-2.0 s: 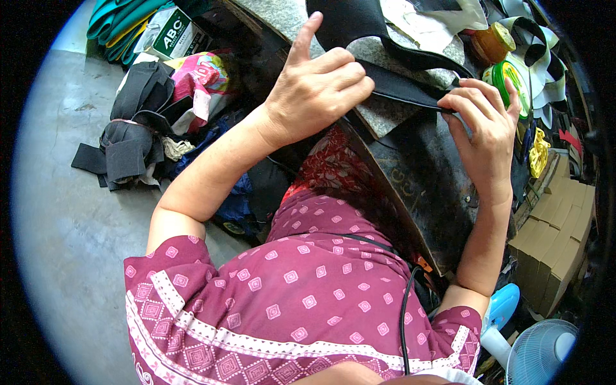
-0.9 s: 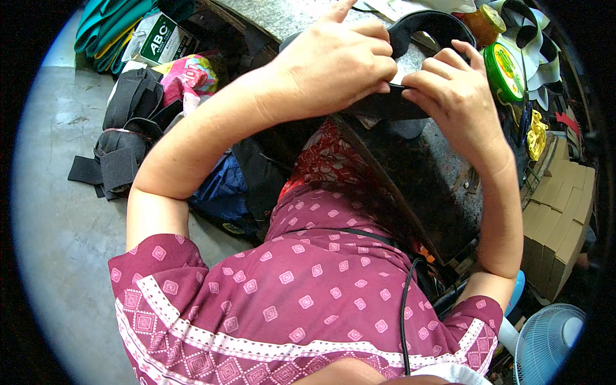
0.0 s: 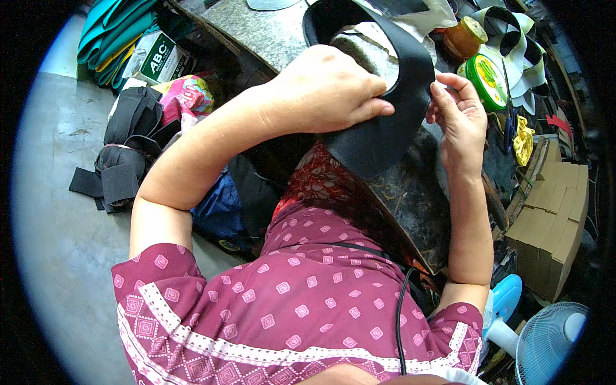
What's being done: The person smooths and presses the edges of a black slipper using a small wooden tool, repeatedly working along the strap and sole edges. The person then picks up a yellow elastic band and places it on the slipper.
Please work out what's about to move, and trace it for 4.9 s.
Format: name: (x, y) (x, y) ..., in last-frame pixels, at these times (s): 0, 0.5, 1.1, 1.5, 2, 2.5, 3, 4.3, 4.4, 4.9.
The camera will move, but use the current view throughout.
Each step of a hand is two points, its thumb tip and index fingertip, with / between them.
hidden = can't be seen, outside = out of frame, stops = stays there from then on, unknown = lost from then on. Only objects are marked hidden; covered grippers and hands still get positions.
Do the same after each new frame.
black slipper upper: (390, 101) (389, 110) (385, 110) (388, 121) (387, 122) (383, 113) (403, 109) (385, 87) (385, 86) (393, 80)
left hand: (382, 112)/(360, 92) (382, 106)/(403, 76) (391, 68)/(397, 43) (406, 112)/(394, 98) (413, 106)/(386, 111) (415, 89)/(389, 94) (403, 111)/(368, 99) (338, 111)/(352, 85) (336, 108)/(349, 82) (380, 77)/(373, 67)
right hand: (434, 84)/(433, 79) (425, 91)/(418, 70) (426, 92)/(420, 68) (428, 90)/(423, 73) (412, 100)/(405, 80) (411, 100)/(405, 80) (439, 96)/(423, 81) (420, 95)/(405, 79) (418, 94)/(405, 80) (436, 75)/(467, 61)

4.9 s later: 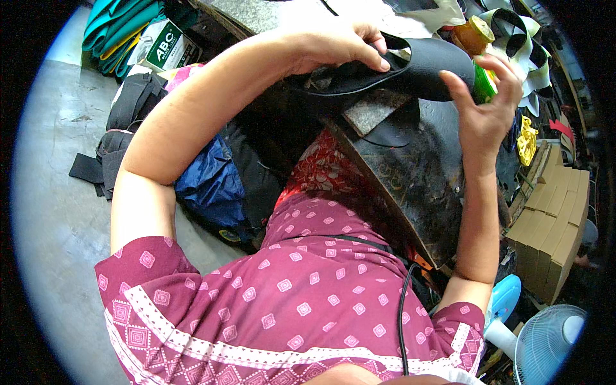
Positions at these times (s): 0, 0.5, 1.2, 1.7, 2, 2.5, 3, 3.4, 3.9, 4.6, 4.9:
black slipper upper: (404, 72) (410, 70) (412, 78) (408, 82) (403, 92) (391, 90) (382, 95) (395, 63) (387, 53) (384, 38) (394, 52)
left hand: (392, 69)/(384, 59) (404, 54)/(403, 45) (392, 88)/(386, 71) (410, 95)/(385, 95) (415, 91)/(388, 87) (391, 106)/(377, 86) (335, 91)/(323, 73) (387, 85)/(367, 63) (345, 65)/(341, 53) (397, 68)/(403, 60) (390, 66)/(391, 46)
right hand: (446, 70)/(477, 58) (416, 91)/(406, 87) (424, 88)/(410, 90) (414, 95)/(404, 87) (423, 93)/(412, 85) (418, 93)/(406, 67) (415, 99)/(419, 87) (419, 97)/(413, 90) (410, 102)/(401, 88) (405, 93)/(395, 81) (408, 95)/(396, 85)

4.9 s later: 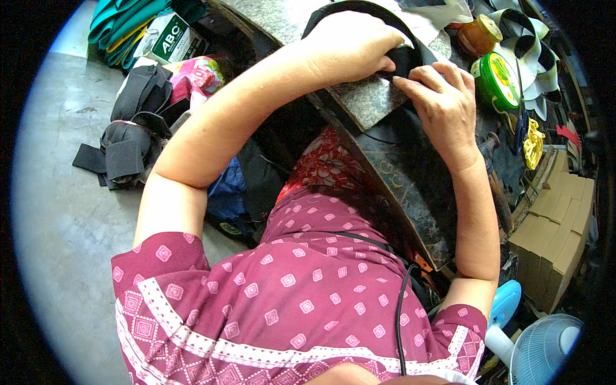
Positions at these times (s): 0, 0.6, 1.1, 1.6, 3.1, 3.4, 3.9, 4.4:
black slipper upper: (399, 48) (397, 48) (374, 49) (385, 48) (416, 93) (402, 77) (418, 46) (424, 77)
left hand: (395, 62)/(397, 43) (386, 54)/(384, 46) (361, 94)/(380, 76) (361, 81)/(373, 69) (384, 88)/(388, 70) (369, 86)/(382, 70) (400, 86)/(410, 61) (423, 78)/(423, 93)
right hand: (412, 92)/(400, 82) (411, 94)/(395, 77) (418, 83)/(408, 75) (413, 90)/(397, 76) (444, 112)/(448, 101) (445, 85)/(444, 76) (445, 81)/(424, 83) (431, 100)/(425, 92)

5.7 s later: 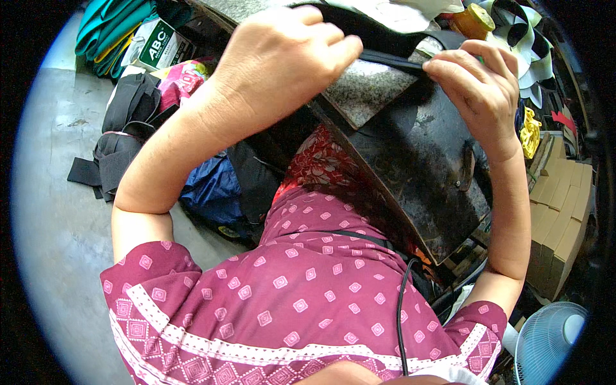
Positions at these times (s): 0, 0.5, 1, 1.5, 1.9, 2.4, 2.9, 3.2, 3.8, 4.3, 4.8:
black slipper upper: (390, 50) (395, 50) (396, 50) (391, 44) (370, 39) (375, 45) (380, 44) (384, 50) (382, 49) (387, 47) (388, 47)
left hand: (323, 60)/(348, 40) (374, 66)/(369, 54) (387, 66)/(383, 39) (370, 61)/(381, 39) (405, 144)/(402, 72) (372, 112)/(361, 62) (355, 87)/(360, 58) (312, 74)/(337, 63) (328, 105)/(338, 62) (354, 107)/(354, 71) (329, 83)/(323, 69)
right hand: (438, 74)/(433, 62) (412, 92)/(402, 81) (410, 92)/(400, 81) (406, 90)/(393, 78) (410, 91)/(402, 82) (405, 89)/(388, 73) (387, 88)/(369, 67) (408, 82)/(400, 71) (407, 92)/(385, 70) (389, 93)/(377, 73) (377, 95)/(373, 73)

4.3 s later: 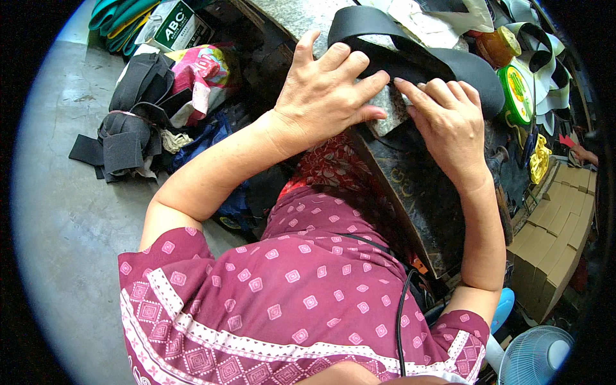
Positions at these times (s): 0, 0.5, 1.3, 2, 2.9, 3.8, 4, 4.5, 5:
black slipper upper: (419, 60) (420, 60) (413, 73) (446, 85) (451, 131) hidden hidden hidden hidden
black slipper upper with grey underside: hidden hidden hidden hidden hidden (473, 15) (392, 85) (408, 93) (409, 82)
left hand: (377, 114)/(382, 79) (355, 87)/(351, 73) (377, 108)/(365, 84) (414, 139)/(413, 117) (433, 80)/(440, 71) outside (335, 97)/(357, 91) (385, 128)/(404, 100) (385, 130)/(410, 110)
right hand: (414, 106)/(405, 85) (402, 106)/(401, 84) (425, 105)/(428, 96) (477, 92)/(426, 109) (499, 130)/(474, 123) (502, 34)/(501, 17) (446, 97)/(429, 81) (418, 125)/(421, 83) (492, 209)/(506, 193)

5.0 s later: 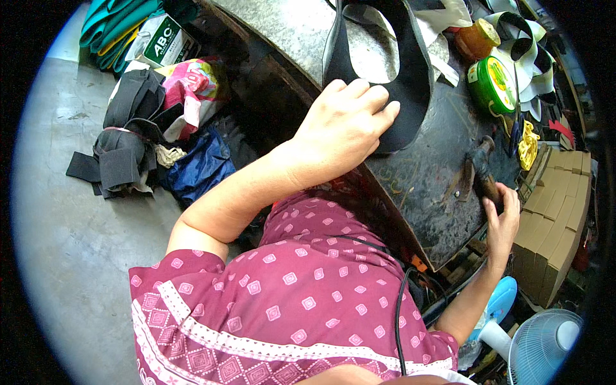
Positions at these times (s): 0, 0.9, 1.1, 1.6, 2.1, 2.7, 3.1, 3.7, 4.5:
black slipper upper with grey underside: (390, 82) (376, 93) (383, 87) (387, 95) (390, 92) (394, 95) (399, 65) (394, 54) (394, 74)
wooden-handled hammer: (485, 175) (428, 93) (437, 84) (471, 86) (481, 91) (446, 102) (420, 103) (421, 93) (440, 105)
left hand: (370, 130)/(394, 109) (369, 141)/(386, 131) (356, 119)/(378, 106) (346, 130)/(362, 117) (382, 141)/(388, 128) (357, 110)/(362, 108) (358, 102)/(363, 96) (369, 111)/(365, 113) (354, 67)/(350, 34)
right hand: (485, 199)/(497, 182) (445, 123)/(450, 85) (448, 122)/(453, 87) (493, 123)/(501, 90) (462, 137)/(471, 104) (459, 125)/(462, 93) (434, 131)/(433, 100) (441, 117)/(444, 83) (454, 131)/(455, 99)

